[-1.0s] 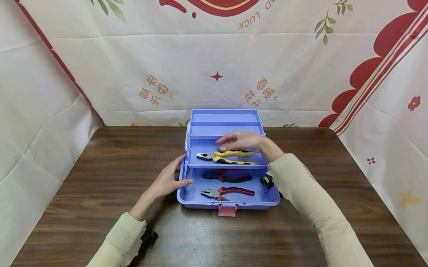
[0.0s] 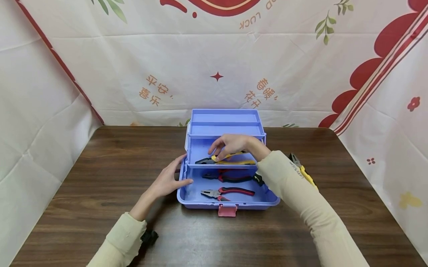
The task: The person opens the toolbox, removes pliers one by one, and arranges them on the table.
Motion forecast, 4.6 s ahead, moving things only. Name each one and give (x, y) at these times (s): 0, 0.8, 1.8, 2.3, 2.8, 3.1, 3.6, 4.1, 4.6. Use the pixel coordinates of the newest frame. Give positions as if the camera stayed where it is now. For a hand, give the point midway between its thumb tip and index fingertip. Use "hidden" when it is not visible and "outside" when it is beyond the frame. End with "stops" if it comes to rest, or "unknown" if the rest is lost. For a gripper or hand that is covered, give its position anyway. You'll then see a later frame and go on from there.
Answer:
yellow and black combination pliers: (220, 161) (221, 161) (226, 147) (241, 143) (266, 144) (281, 146) (304, 150) (321, 159) (327, 167)
right hand: (218, 158) (218, 161) (224, 142) (239, 136) (264, 134) (279, 136) (304, 140) (322, 149) (330, 158)

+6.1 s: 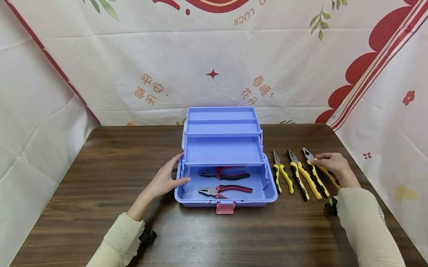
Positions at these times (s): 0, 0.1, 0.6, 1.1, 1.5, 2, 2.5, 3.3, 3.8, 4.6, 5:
right hand: (320, 160) (321, 160) (322, 152) (288, 132) (255, 136) (223, 157) (210, 182) (217, 190) (218, 194) stops

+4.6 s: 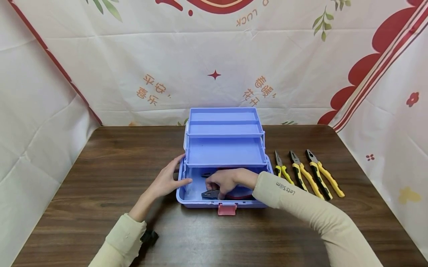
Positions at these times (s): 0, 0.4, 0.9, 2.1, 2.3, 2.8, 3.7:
red and black combination pliers: (224, 194) (225, 194) (225, 195) (240, 171) (248, 165) (274, 157) (330, 162)
right hand: (222, 196) (220, 196) (220, 196) (233, 168) (240, 160) (268, 150) (326, 152)

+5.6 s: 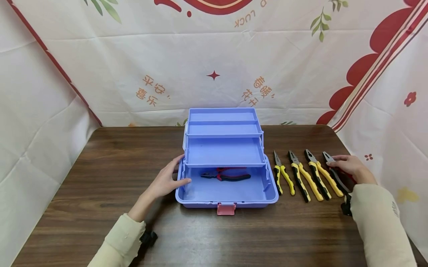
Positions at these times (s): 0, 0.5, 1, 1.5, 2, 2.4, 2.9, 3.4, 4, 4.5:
red and black combination pliers: (222, 175) (222, 175) (222, 175) (222, 175) (222, 175) (222, 175) (217, 175) (213, 175) (220, 186) (220, 189)

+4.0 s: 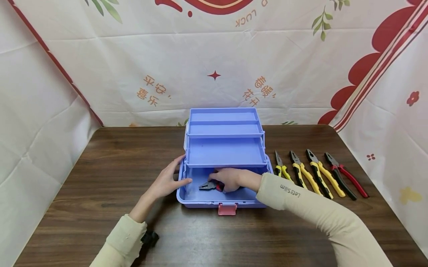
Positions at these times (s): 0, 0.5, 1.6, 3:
red and black combination pliers: (221, 186) (221, 189) (223, 192) (255, 165)
right hand: (222, 186) (224, 192) (225, 194) (258, 166)

